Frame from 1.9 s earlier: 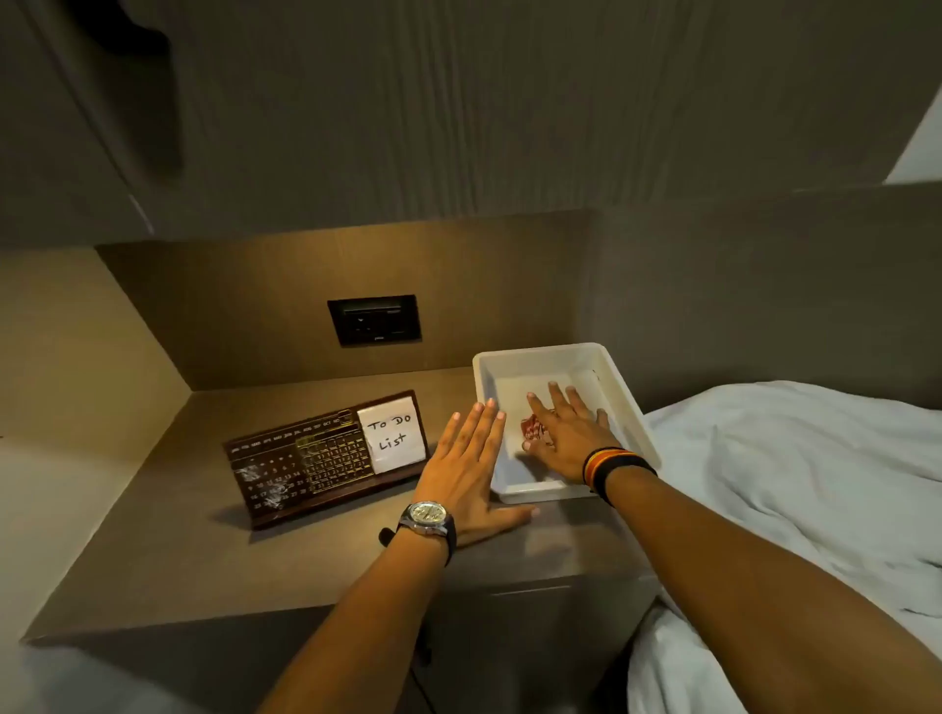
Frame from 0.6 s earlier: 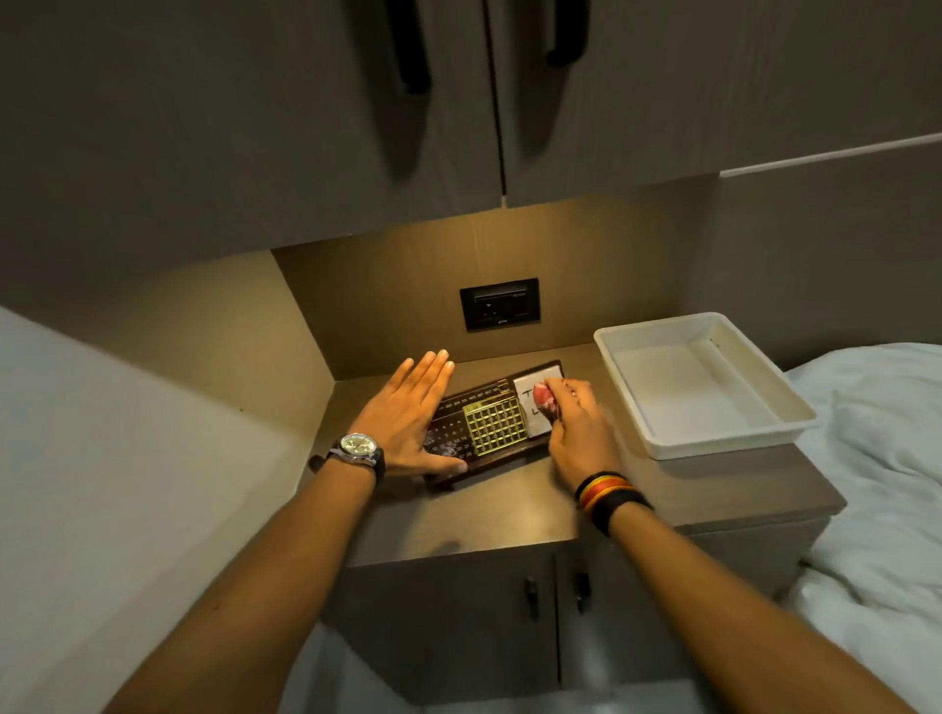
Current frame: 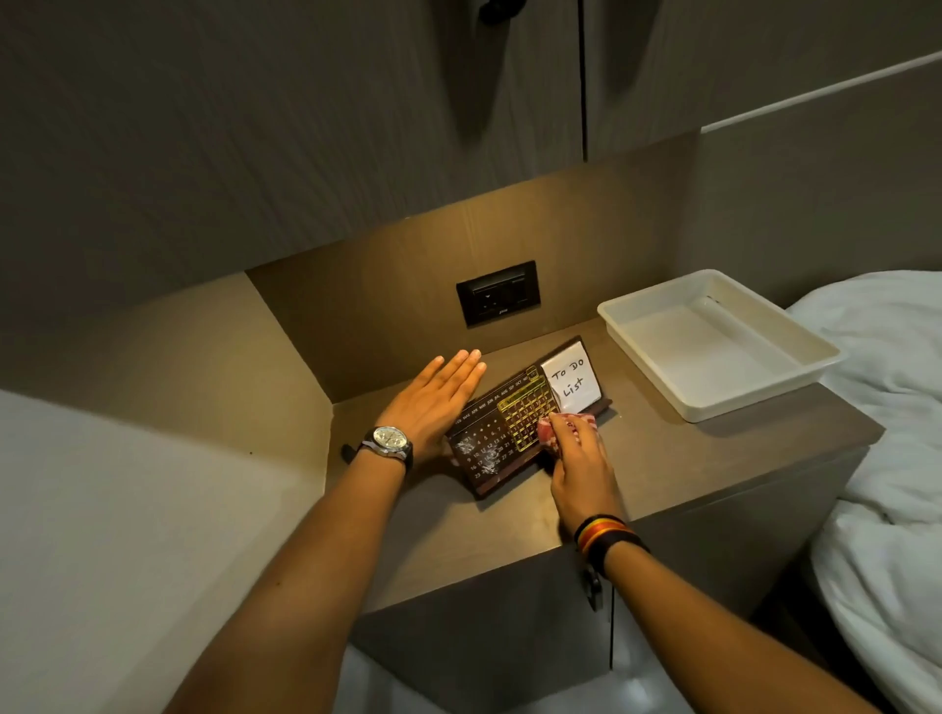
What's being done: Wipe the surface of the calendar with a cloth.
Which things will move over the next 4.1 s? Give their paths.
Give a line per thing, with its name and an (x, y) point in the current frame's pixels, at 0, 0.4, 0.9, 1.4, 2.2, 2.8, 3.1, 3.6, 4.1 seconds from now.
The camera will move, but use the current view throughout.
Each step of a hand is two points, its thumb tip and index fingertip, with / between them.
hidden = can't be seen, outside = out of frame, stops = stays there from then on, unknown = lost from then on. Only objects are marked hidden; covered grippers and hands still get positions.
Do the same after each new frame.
red and white cloth: (553, 430) (564, 409) (545, 443) (545, 445) (560, 429) (568, 437) (574, 456) (576, 455) (568, 446)
brown desk calendar with to-do note: (525, 415) (547, 412) (560, 403) (560, 402) (565, 395) (568, 395) (568, 400) (571, 399) (576, 396)
left hand: (467, 462)/(476, 359) (531, 492)/(525, 370) (552, 476)/(530, 371) (556, 479)/(530, 371) (567, 472)/(538, 368) (568, 471)/(539, 369) (570, 470)/(540, 368) (574, 468)/(542, 367) (578, 471)/(545, 369)
right hand: (556, 461)/(555, 416) (574, 436)/(567, 392) (552, 463)/(542, 417) (563, 457)/(545, 416) (570, 454)/(561, 409) (578, 452)/(568, 413) (584, 472)/(572, 434) (589, 472)/(574, 432) (583, 468)/(567, 423)

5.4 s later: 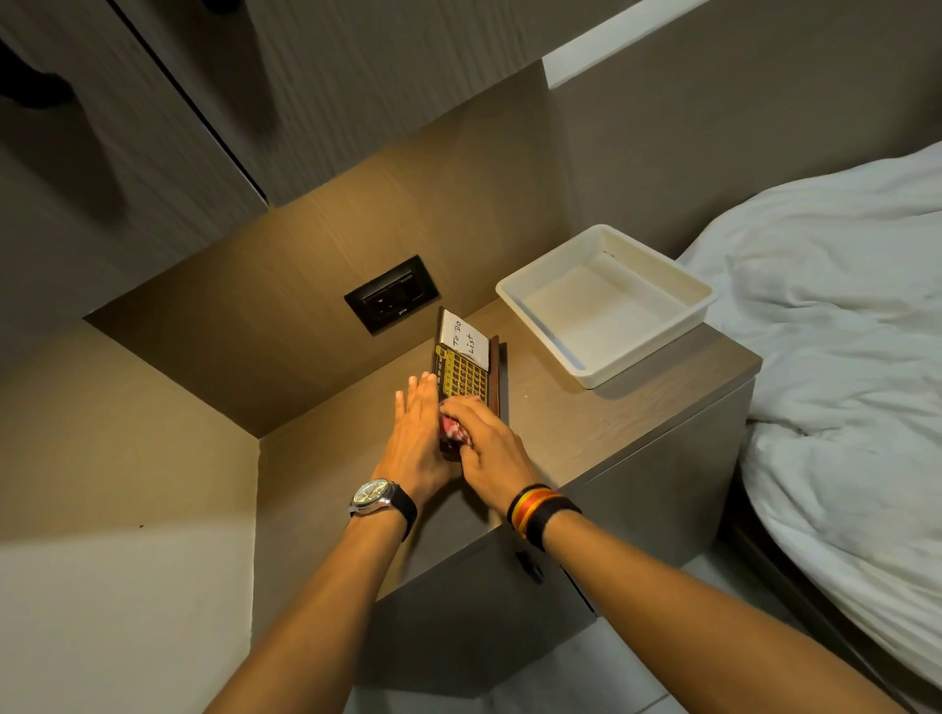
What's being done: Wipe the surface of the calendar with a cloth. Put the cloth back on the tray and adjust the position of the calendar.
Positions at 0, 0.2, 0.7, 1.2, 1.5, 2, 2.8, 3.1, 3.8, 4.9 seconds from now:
red and white cloth: (453, 428) (467, 440) (475, 375) (467, 374) (466, 390) (514, 344) (587, 325) (594, 321) (609, 312) (609, 312)
brown desk calendar with to-do note: (467, 389) (470, 389) (467, 393) (466, 394) (466, 387) (468, 391) (467, 386) (467, 386) (460, 384) (407, 419)
left hand: (475, 460)/(429, 374) (481, 461)/(431, 371) (483, 469)/(434, 357) (487, 462)/(437, 354) (486, 463)/(434, 357) (502, 463)/(437, 345) (636, 391)/(552, 314) (636, 380)/(539, 319) (500, 402)/(433, 447) (362, 439)/(336, 438)
right hand: (469, 455)/(444, 414) (481, 454)/(459, 416) (489, 399)/(471, 365) (479, 388)/(465, 360) (477, 409)/(464, 377) (525, 360)/(510, 331) (602, 327)/(585, 319) (564, 320)/(545, 273) (457, 336)/(448, 301) (473, 356)/(481, 335)

